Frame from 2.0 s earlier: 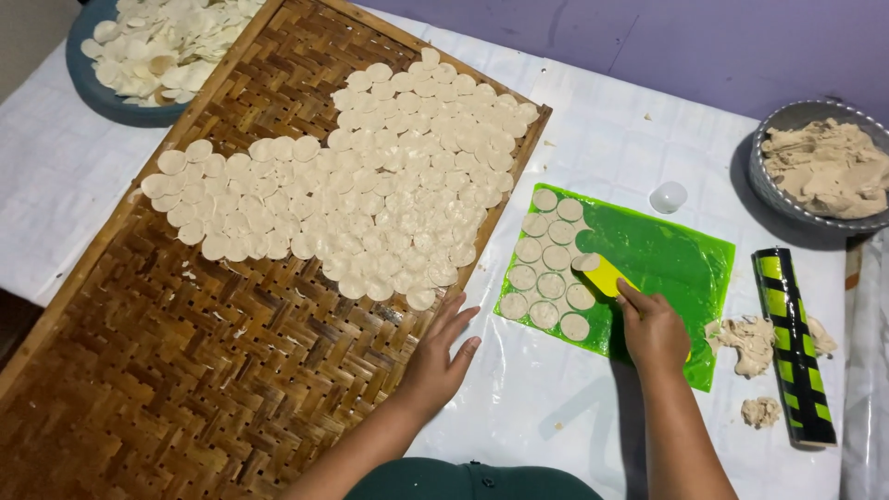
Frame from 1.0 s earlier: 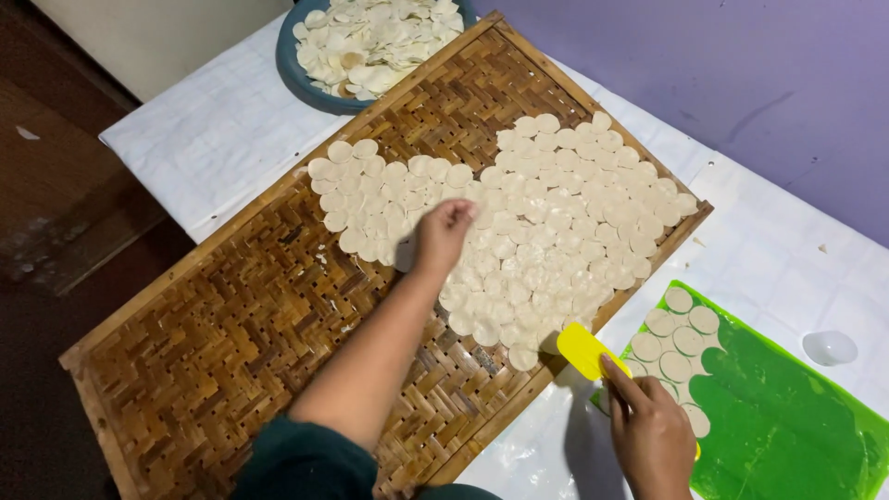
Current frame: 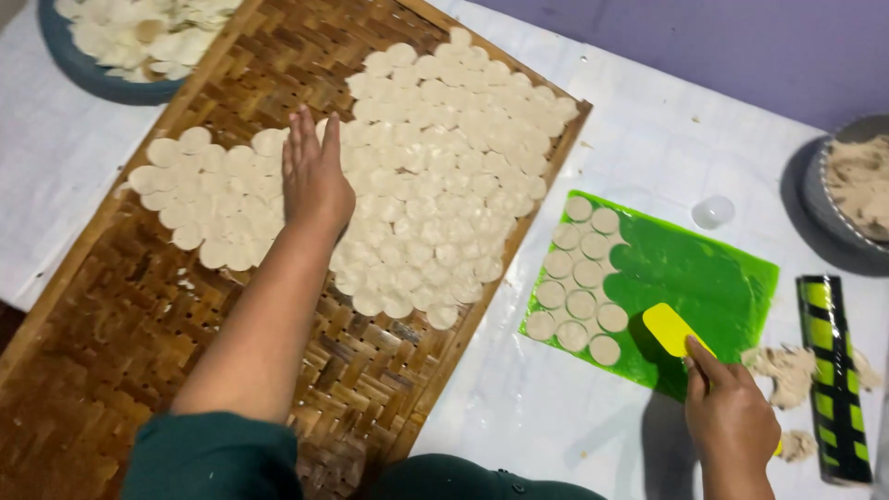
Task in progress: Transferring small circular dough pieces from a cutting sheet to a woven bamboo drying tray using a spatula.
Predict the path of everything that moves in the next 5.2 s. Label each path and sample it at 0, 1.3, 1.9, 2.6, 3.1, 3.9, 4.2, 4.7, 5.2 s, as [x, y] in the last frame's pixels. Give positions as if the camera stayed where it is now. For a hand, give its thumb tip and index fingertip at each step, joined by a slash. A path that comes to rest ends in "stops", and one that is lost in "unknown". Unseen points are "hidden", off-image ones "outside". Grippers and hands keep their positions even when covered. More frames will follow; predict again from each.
yellow plastic spatula: [683, 344] [615, 346] [560, 333] [604, 336] [646, 345] [650, 390] [642, 379] [586, 387] [553, 356]
small round dough piece: [613, 317] [575, 319] [433, 261] [312, 125] stops
small round dough piece: [604, 350] [604, 350] [604, 350] [604, 350] [604, 350] [604, 350] [606, 348] [542, 359] [378, 226]
left hand: [319, 182]/[334, 116] [504, 322]/[520, 320] [434, 262]/[433, 257] [302, 117]/[300, 117] [318, 134]/[287, 99] [480, 347]/[480, 308] [493, 353]/[494, 320] [518, 340]/[531, 345] [370, 221]/[370, 216]
right hand: [691, 365]/[692, 346] [623, 369]/[621, 346] [575, 358]/[568, 334] [617, 360]/[618, 335] [655, 368]/[657, 344] [661, 407]/[658, 391] [649, 398]/[647, 379] [606, 411]/[594, 384] [570, 382]/[561, 356]

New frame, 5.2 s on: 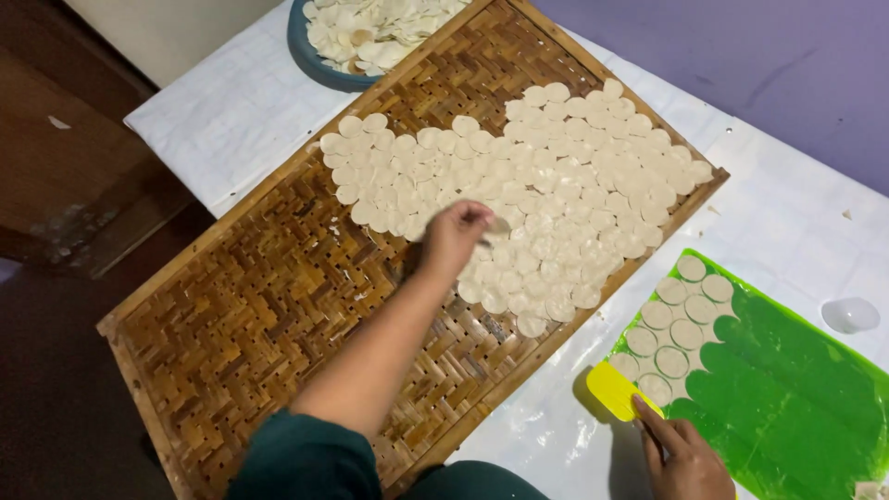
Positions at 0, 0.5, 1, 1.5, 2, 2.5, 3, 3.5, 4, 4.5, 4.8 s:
yellow plastic spatula: [628, 400] [637, 392] [669, 375] [750, 407] [732, 380] [759, 364] [802, 349] [792, 348] [791, 353] [791, 353] [799, 359]
small round dough piece: [496, 226] [444, 124] [433, 122] stops
small bunch of dough scraps: hidden hidden hidden hidden [699, 337] [705, 327] [724, 303] [728, 311] [737, 313] [744, 314] [749, 315]
left hand: [490, 221]/[492, 216] [444, 117]/[443, 116] [431, 113]/[429, 99] [559, 313]/[571, 284] [589, 406]/[606, 376] [600, 409]/[609, 375] stops
right hand: [640, 432]/[637, 401] [657, 427]/[656, 400] [685, 419]/[691, 392] [741, 432]/[742, 420] [722, 400]/[725, 387] [733, 372]/[737, 361] [774, 353]/[774, 349] [761, 360]/[768, 346] [683, 315]/[701, 302] [769, 323]/[772, 317] [754, 381]/[787, 382]

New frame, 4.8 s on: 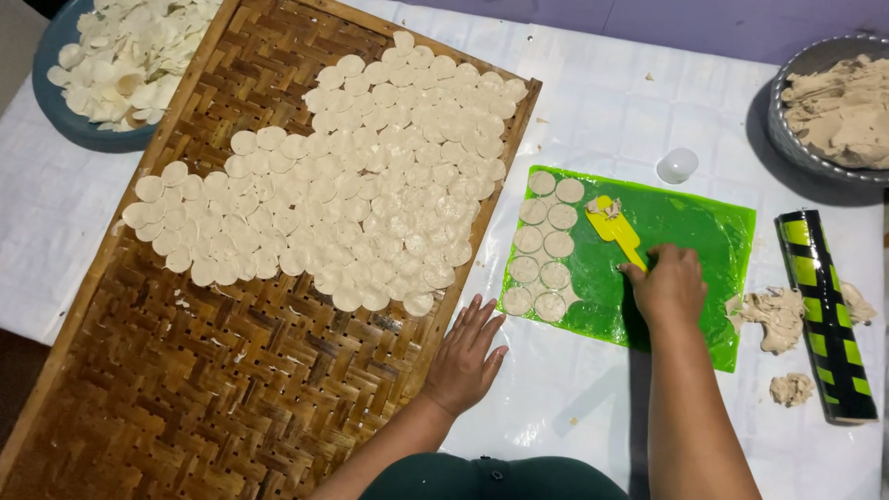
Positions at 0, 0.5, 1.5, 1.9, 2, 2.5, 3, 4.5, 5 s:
yellow plastic spatula: [624, 237] [643, 323] [679, 350] [812, 362] [813, 370] [708, 386] [593, 387] [467, 349] [529, 316]
small round dough piece: [550, 307] [550, 307] [550, 307] [550, 307] [550, 307] [550, 307] [550, 307] [246, 246] [194, 181]
small bunch of dough scraps: [606, 208] [614, 287] [640, 288] [789, 298] [786, 292] hidden hidden hidden hidden
left hand: [504, 349]/[500, 317] [506, 351]/[502, 319] [506, 352]/[503, 321] [507, 353]/[504, 321] [508, 352]/[505, 321] [505, 353]/[500, 321] [503, 354]/[498, 321] [251, 249]/[248, 236] [187, 177]/[182, 173]
right hand: [629, 264]/[654, 253] [652, 342]/[664, 332] [679, 369]/[682, 347] [791, 380]/[785, 353] [793, 393]/[789, 363] [705, 391]/[712, 368] [623, 389]/[602, 357] [545, 351]/[529, 325] [575, 319]/[581, 315]

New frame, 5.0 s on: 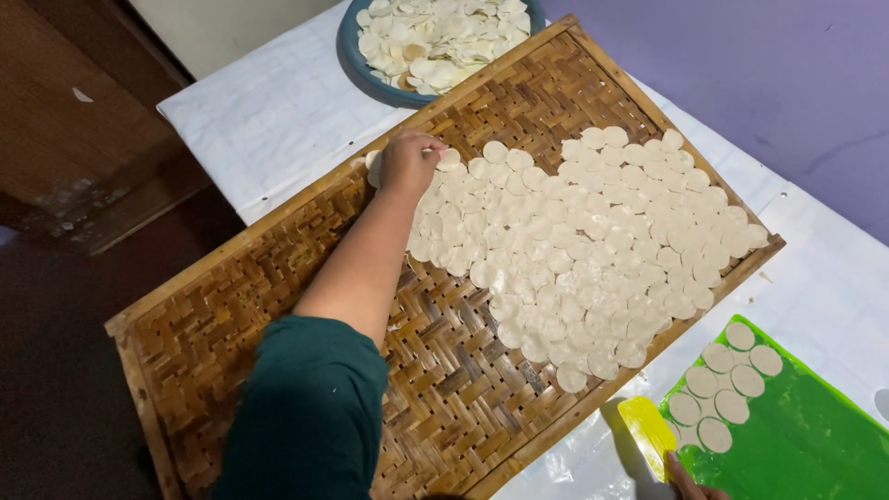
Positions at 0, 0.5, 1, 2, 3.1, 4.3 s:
yellow plastic spatula: [654, 442] [672, 450] outside [702, 478] [669, 473] [749, 459]
small round dough piece: [714, 435] [714, 435] [714, 435] [661, 425] [474, 304] [473, 306]
left hand: [443, 154]/[441, 149] [426, 152]/[435, 129] [546, 308]/[544, 263] [600, 404]/[612, 411] [469, 304]/[467, 301] [488, 320]/[493, 306]
right hand: [672, 464]/[680, 463] outside/[695, 476] outside outside/[721, 497] outside/[684, 489] outside/[758, 475]

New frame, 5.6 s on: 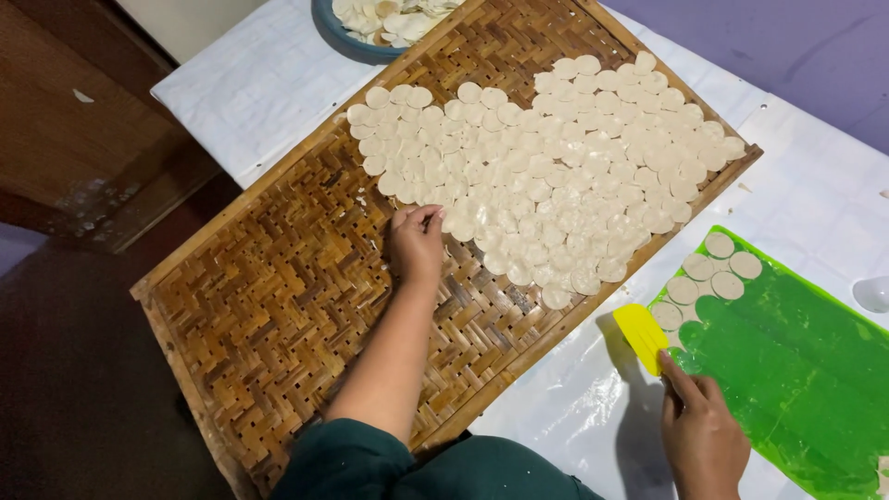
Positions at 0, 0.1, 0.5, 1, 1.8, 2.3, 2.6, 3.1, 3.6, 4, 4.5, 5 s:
yellow plastic spatula: [650, 347] [658, 347] [753, 352] [755, 332] [623, 317] [606, 318] [629, 325] [730, 336] [773, 304] [764, 281] [579, 309] [599, 309]
small round dough piece: [728, 285] [728, 285] [728, 285] [728, 285] [580, 291] [511, 262] [429, 224] [411, 215] stops
small round dough piece: [746, 264] [746, 264] [746, 264] [746, 264] [746, 264] [746, 264] [746, 264] [746, 264] [746, 264] [746, 248] [538, 287] [408, 223]
left hand: [442, 218]/[442, 214] [439, 216]/[437, 212] [431, 212]/[430, 211] [417, 209]/[415, 205] [551, 264]/[569, 283] [508, 264]/[508, 261] [420, 224]/[422, 222] [402, 214]/[396, 202] [402, 217]/[394, 202] [454, 229]/[456, 217] [533, 275]/[536, 277] [404, 224]/[405, 218]
right hand: [668, 385]/[663, 357] [677, 387]/[673, 360] [764, 389]/[762, 365] [782, 362]/[759, 347] [655, 359]/[638, 326] [633, 357]/[617, 329] [655, 364]/[644, 337] [742, 371]/[740, 349] [788, 332]/[770, 322] [770, 325]/[769, 297] [616, 343]/[590, 314] [627, 344]/[613, 318]

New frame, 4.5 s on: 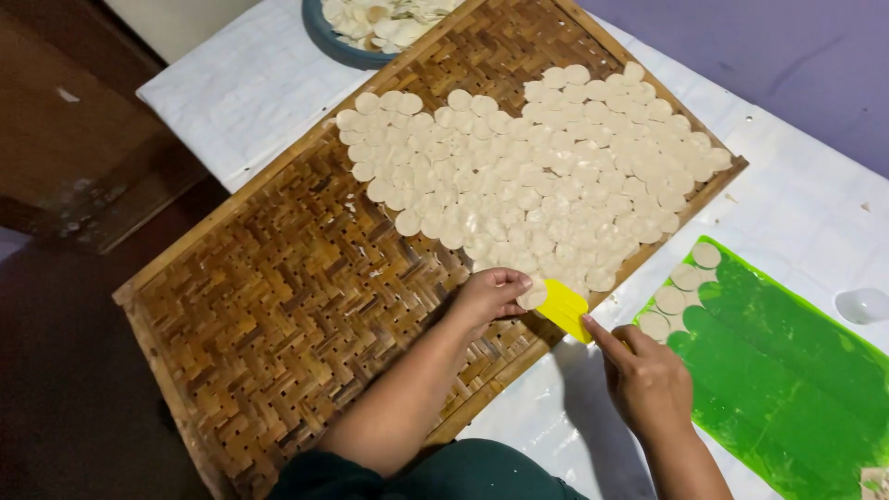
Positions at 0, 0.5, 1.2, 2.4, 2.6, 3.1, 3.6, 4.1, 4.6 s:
yellow plastic spatula: [572, 315] [592, 315] [746, 303] [734, 280] [700, 276] [568, 316] [587, 320] [659, 321] [724, 328]
small round dough piece: [532, 293] [405, 229] [383, 213] stops
small round dough piece: [707, 254] [707, 254] [707, 254] [706, 249] [671, 246] [525, 289] [447, 258] [435, 246] [434, 246]
left hand: [527, 281]/[531, 283] [400, 229]/[401, 223] [373, 212]/[360, 193] [423, 228]/[422, 210] [477, 241]/[488, 233] [520, 282]/[521, 279] [440, 255]/[440, 250] [424, 239]/[424, 229] [499, 292]/[503, 276]
right hand: [608, 349]/[583, 320] [619, 350]/[606, 324] [766, 334]/[758, 315] [754, 315]/[744, 290] [722, 320]/[711, 290] [603, 349]/[581, 321] [616, 356]/[602, 331] [680, 358]/[675, 335] [746, 362]/[729, 343]

